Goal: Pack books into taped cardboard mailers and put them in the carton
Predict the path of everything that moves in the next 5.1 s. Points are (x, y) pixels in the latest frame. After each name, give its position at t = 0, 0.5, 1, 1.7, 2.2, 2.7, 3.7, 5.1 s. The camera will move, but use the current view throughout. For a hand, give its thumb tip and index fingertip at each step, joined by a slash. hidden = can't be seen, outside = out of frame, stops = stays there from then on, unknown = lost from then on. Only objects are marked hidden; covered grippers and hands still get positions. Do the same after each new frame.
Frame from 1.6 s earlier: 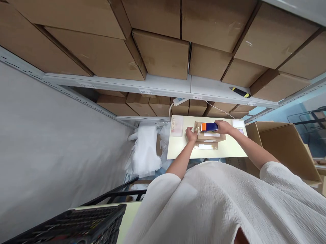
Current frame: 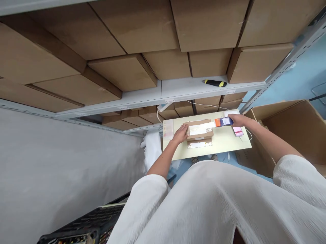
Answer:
brown cardboard mailer with white label: (200, 132) (200, 132) (200, 132) (200, 132) (200, 132) (199, 132) (193, 122) (196, 125)
orange and blue tape dispenser: (224, 122) (225, 125) (218, 125) (222, 126) (222, 128) (225, 131) stops
left hand: (188, 135)/(188, 125) (188, 135)/(188, 125) (189, 135)/(188, 124) (188, 135)/(189, 125) (189, 136)/(190, 125) (193, 129)/(189, 121) (182, 120)/(182, 116) (177, 120)/(178, 121)
right hand: (231, 126)/(229, 121) (232, 128)/(228, 123) (224, 129)/(220, 123) (223, 126)/(226, 126) (223, 134)/(224, 131) (203, 125)/(208, 118) (204, 117)/(207, 113) (209, 117)/(209, 114)

